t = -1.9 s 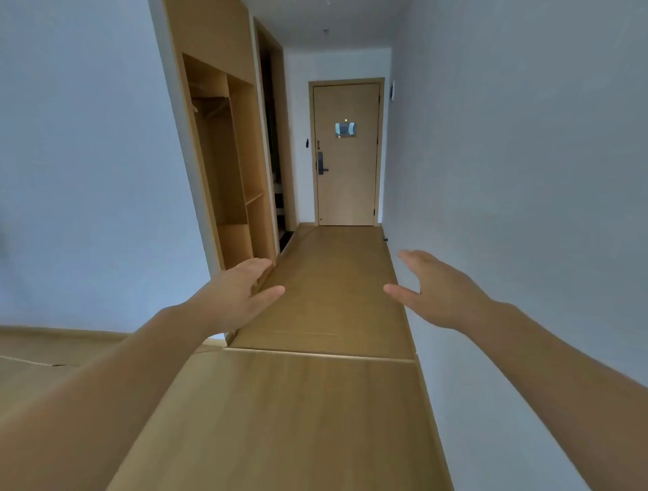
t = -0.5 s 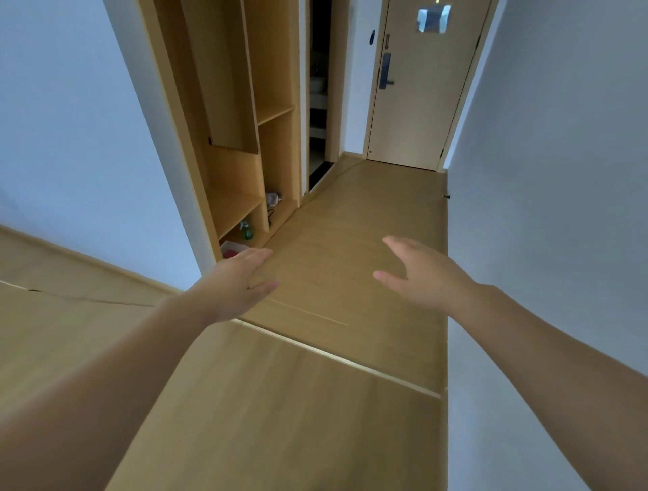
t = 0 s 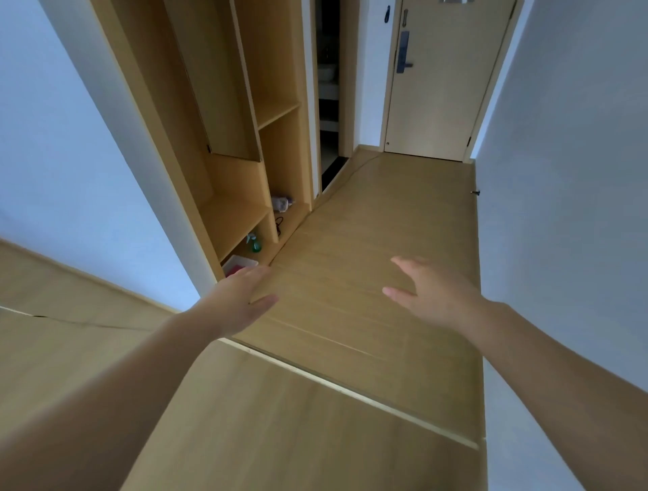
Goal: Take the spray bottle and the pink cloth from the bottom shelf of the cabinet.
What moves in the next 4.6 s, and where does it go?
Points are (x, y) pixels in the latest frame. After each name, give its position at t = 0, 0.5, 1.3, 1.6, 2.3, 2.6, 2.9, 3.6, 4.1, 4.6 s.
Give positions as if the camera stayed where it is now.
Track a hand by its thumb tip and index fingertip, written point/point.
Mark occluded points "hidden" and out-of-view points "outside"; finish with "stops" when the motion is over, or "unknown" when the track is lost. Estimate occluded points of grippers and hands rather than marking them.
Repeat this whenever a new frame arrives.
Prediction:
left hand: (278, 295)/(273, 265) (331, 217)/(317, 205) (309, 167)/(296, 162) (288, 157)/(278, 152) (269, 150)/(254, 148) (262, 153)/(246, 152) (241, 155)/(226, 154) (236, 189)/(226, 189) (258, 236)/(253, 237) (260, 252)/(256, 249)
right hand: (383, 284)/(392, 251) (407, 194)/(404, 176) (355, 143)/(350, 131) (329, 136)/(324, 126) (289, 128)/(278, 122) (275, 134)/(263, 130) (256, 137)/(245, 133) (242, 170)/(234, 168) (266, 220)/(260, 219) (268, 238)/(262, 237)

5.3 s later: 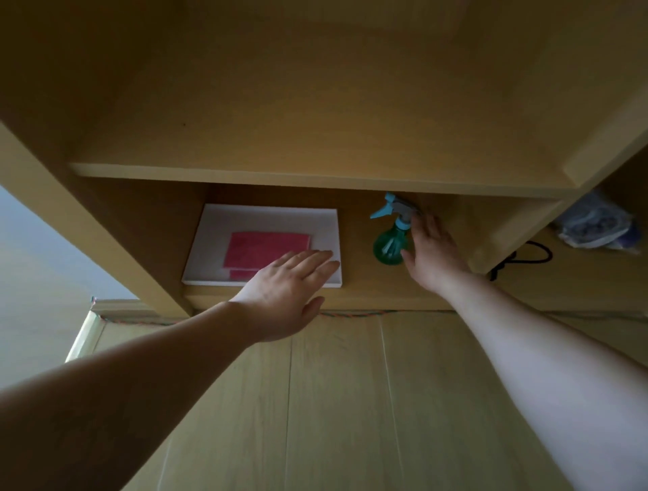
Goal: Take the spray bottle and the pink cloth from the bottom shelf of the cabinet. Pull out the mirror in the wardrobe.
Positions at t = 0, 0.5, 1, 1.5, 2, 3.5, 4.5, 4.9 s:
green spray bottle: (395, 234) (391, 240) (335, 289) (265, 304) (235, 317) (222, 316) hidden hidden
pink cloth: (265, 253) (265, 253) (265, 253) (265, 253) (265, 253) (269, 293) hidden hidden
left hand: (323, 292)/(338, 252) (303, 291)/(315, 254) (308, 285)/(307, 226) (279, 300)/(276, 289) (253, 297)/(260, 275) (237, 304)/(249, 285) unknown
right hand: (402, 246)/(415, 208) (398, 223)/(404, 207) (343, 270)/(345, 264) (270, 284)/(263, 272) (277, 255)/(273, 249) (288, 269)/(272, 275) unknown

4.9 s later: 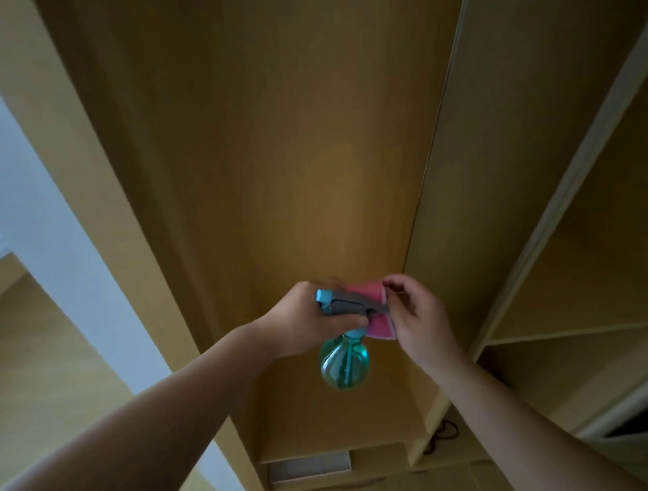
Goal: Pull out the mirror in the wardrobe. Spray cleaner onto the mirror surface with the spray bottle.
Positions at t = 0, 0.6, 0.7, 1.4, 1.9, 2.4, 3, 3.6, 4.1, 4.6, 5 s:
green spray bottle: (345, 344) (419, 246) (431, 243) (476, 272) (530, 289) (620, 314) outside outside outside outside hidden
pink cloth: (371, 309) (453, 208) (469, 204) (522, 223) (614, 228) outside outside outside outside outside outside
tall framed mirror: (511, 162) (528, 121) (530, 120) (591, 119) outside (633, 165) (571, 155) outside stops
left hand: (362, 321)/(361, 308) (438, 203)/(430, 203) (453, 201)/(444, 200) (495, 211)/(482, 216) (577, 207)/(564, 191) outside outside outside outside outside outside
right hand: (382, 293)/(373, 287) (612, 116)/outside (596, 121)/(614, 93) outside/(644, 137) outside outside outside outside outside unknown

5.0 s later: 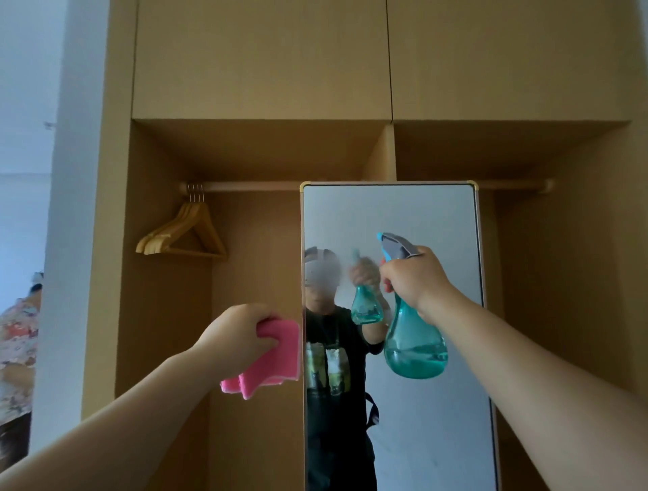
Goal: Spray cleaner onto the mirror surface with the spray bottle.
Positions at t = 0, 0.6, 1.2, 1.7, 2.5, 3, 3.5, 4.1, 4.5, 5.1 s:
green spray bottle: (412, 316) (479, 324) (521, 349) (516, 371) (558, 475) (531, 488) (479, 486) (423, 484) outside outside
pink cloth: (268, 358) (297, 370) (320, 385) (318, 397) (329, 436) (315, 447) (277, 453) (244, 464) outside outside
left hand: (273, 333)/(286, 319) (298, 346)/(312, 335) (323, 364)/(336, 348) (322, 375)/(336, 359) (331, 412)/(346, 391) (318, 422)/(334, 401) (284, 426)/(303, 407) (253, 437)/(273, 410) (252, 470)/(268, 442) outside
right hand: (389, 280)/(385, 275) (456, 281)/(450, 280) (494, 306)/(489, 293) (483, 327)/(477, 323) (514, 407)/(506, 394) (492, 431)/(486, 419) (441, 421)/(441, 423) (396, 425)/(391, 424) (398, 489)/(383, 472) outside

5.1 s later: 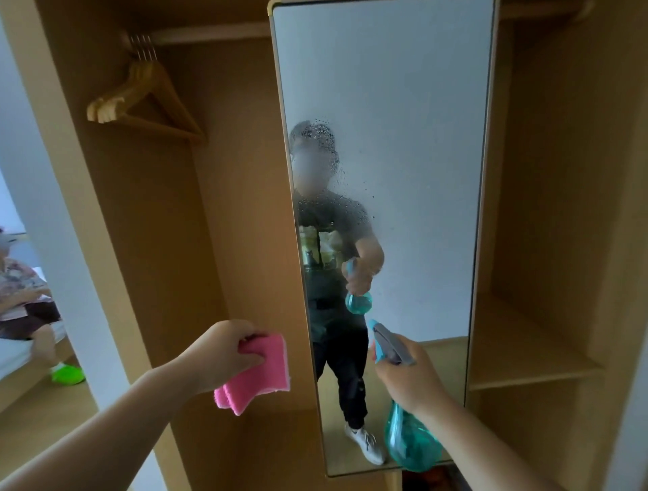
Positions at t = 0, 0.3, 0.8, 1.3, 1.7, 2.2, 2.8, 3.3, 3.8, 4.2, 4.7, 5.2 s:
green spray bottle: (408, 407) (434, 409) (476, 420) (524, 417) (533, 446) (513, 475) (500, 489) (456, 482) (414, 484) outside outside outside
pink cloth: (257, 373) (273, 371) (304, 373) (326, 377) (323, 388) (314, 427) (307, 456) (291, 433) (279, 438) (278, 466) (293, 484) (307, 476)
left hand: (261, 352)/(273, 333) (276, 349)/(289, 332) (307, 352)/(320, 338) (328, 355)/(344, 344) (317, 366)/(335, 358) (311, 400)/(325, 393) (295, 436)/(310, 429) (301, 460)/(301, 412) (281, 445)/(285, 420) (281, 470)/(284, 453) (295, 489)/(302, 471) (311, 484)/(317, 468)
right hand: (383, 365)/(386, 365) (409, 372)/(402, 364) (447, 373)/(448, 374) (499, 367)/(494, 362) (505, 398)/(496, 379) (492, 434)/(481, 409) (476, 448)/(464, 422) (431, 434)/(428, 432) (384, 436)/(377, 431) (387, 481)/(376, 461) outside/(378, 490) outside/(404, 486)

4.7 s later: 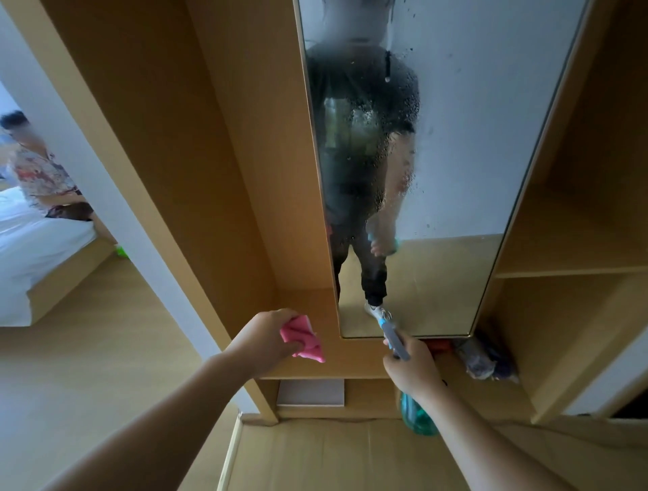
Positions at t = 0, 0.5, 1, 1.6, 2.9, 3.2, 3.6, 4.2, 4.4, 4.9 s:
green spray bottle: (412, 387) (438, 395) (484, 400) (511, 417) (441, 420) (458, 406) (593, 382) outside outside (629, 190)
pink cloth: (303, 339) (316, 334) (347, 329) (363, 334) (318, 353) (342, 348) (472, 326) (604, 281) (605, 254) (587, 229)
left hand: (304, 343)/(311, 330) (319, 341)/(325, 329) (349, 333)/(357, 321) (363, 341)/(371, 332) (321, 360)/(325, 349) (347, 357)/(353, 347) (474, 333)/(482, 325) (606, 285)/(620, 282) (601, 257)/(616, 254) (585, 228)/(595, 227)
right hand: (392, 360)/(384, 350) (417, 364)/(409, 350) (463, 365)/(458, 347) (493, 381)/(488, 364) (415, 384)/(415, 387) (438, 383)/(429, 372) (559, 371)/(569, 321) outside outside (627, 181)/(639, 155)

